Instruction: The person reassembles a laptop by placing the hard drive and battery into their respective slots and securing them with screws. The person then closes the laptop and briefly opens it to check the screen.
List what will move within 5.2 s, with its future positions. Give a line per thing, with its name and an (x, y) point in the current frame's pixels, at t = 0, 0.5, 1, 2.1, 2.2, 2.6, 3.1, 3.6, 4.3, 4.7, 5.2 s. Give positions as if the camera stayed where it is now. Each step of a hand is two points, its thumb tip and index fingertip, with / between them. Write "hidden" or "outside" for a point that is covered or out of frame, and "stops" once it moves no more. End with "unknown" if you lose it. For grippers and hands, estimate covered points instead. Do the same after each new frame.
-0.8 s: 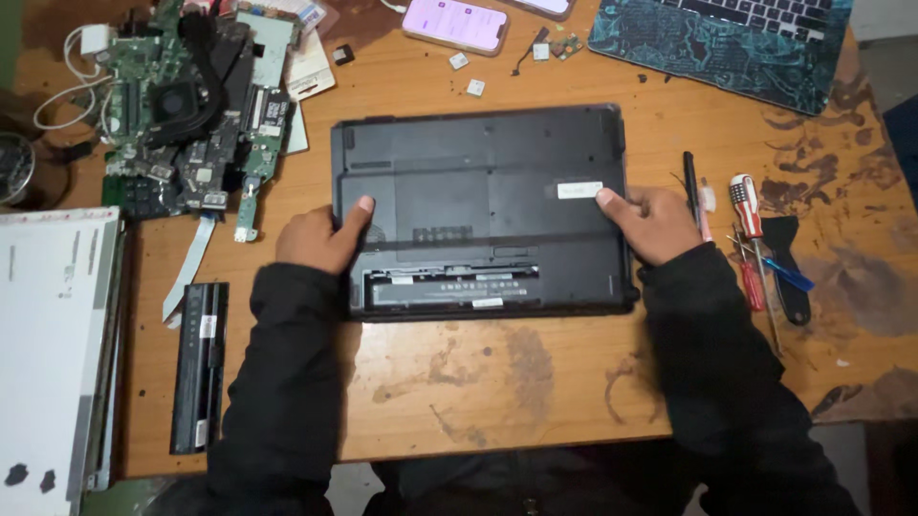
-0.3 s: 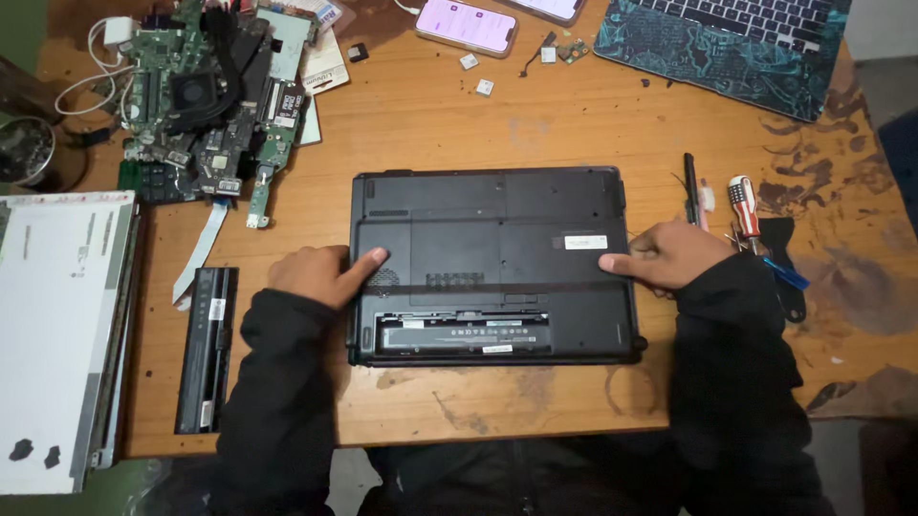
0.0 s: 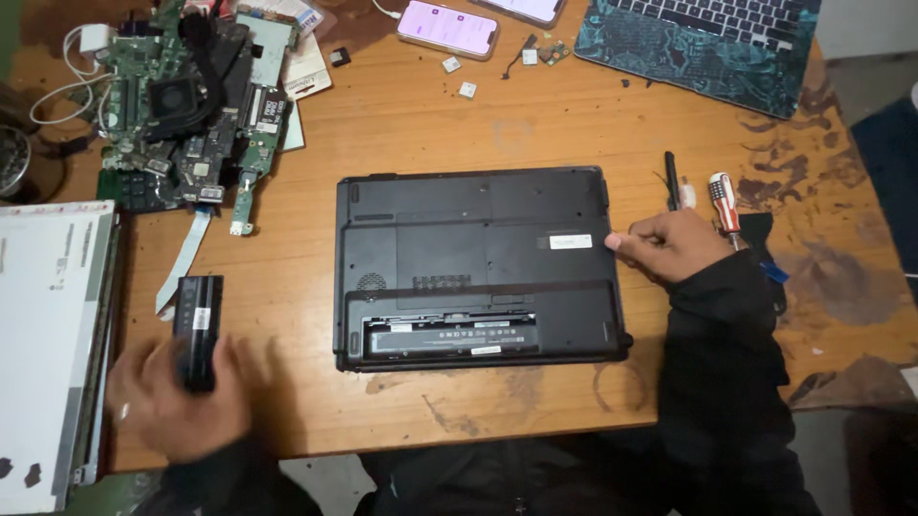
long black laptop battery: (197, 348) (179, 373) (469, 357) (458, 364) (459, 361) (460, 357) (461, 351) (461, 349) stops
left hand: (230, 338)/(192, 344) (199, 417)/(165, 426) (408, 383)/(429, 368) (382, 368)/(370, 343) (383, 364)/(372, 341) (384, 361)/(372, 338) (405, 372)/(377, 326) (409, 377)/(378, 322) (410, 382)/(379, 321) (410, 373)/(382, 333) (409, 375)/(382, 335)
right hand: (613, 242)/(643, 266) (635, 231)/(642, 237) (535, 375)/(558, 277) (518, 385)/(539, 349) (518, 378)/(540, 343) (517, 377)/(537, 335) (523, 368)/(537, 328) (519, 374)/(535, 323) (513, 385)/(531, 319) (511, 382)/(536, 337) (509, 390)/(536, 338)

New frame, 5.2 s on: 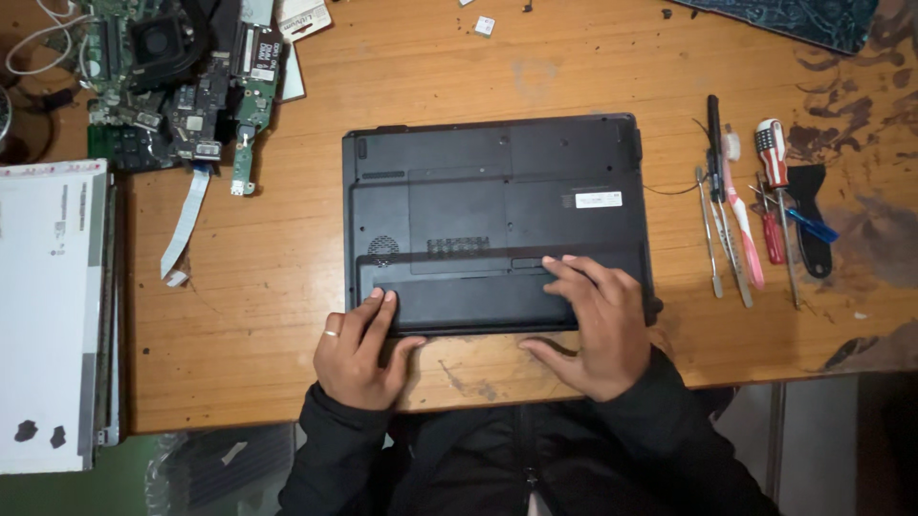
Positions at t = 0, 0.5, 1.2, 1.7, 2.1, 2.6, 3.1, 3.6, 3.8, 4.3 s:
black Compaq laptop: (495, 225) (495, 225) (495, 225) (495, 225) (495, 225) (495, 225) (490, 225) (491, 251) (495, 290) outside
long black laptop battery: (468, 301) (470, 300) (467, 308) (469, 302) (469, 300) (466, 297) (465, 302) (470, 349) (465, 394) hidden
left hand: (418, 335)/(388, 295) (410, 337)/(387, 299) (523, 369)/(503, 295) (475, 337)/(469, 287) (473, 331)/(471, 285) (349, 311)/(321, 288) (392, 243)/(330, 211) (350, 303)/(306, 260) (278, 391)/(247, 327) outside/(72, 413)
right hand: (522, 346)/(550, 293) (536, 339)/(548, 286) (516, 349)/(515, 285) (505, 338)/(512, 286) (512, 338)/(509, 286) (594, 320)/(626, 258) (603, 242)/(644, 177) (701, 314)/(680, 198) (676, 347)/(731, 223) (727, 514)/(687, 488)

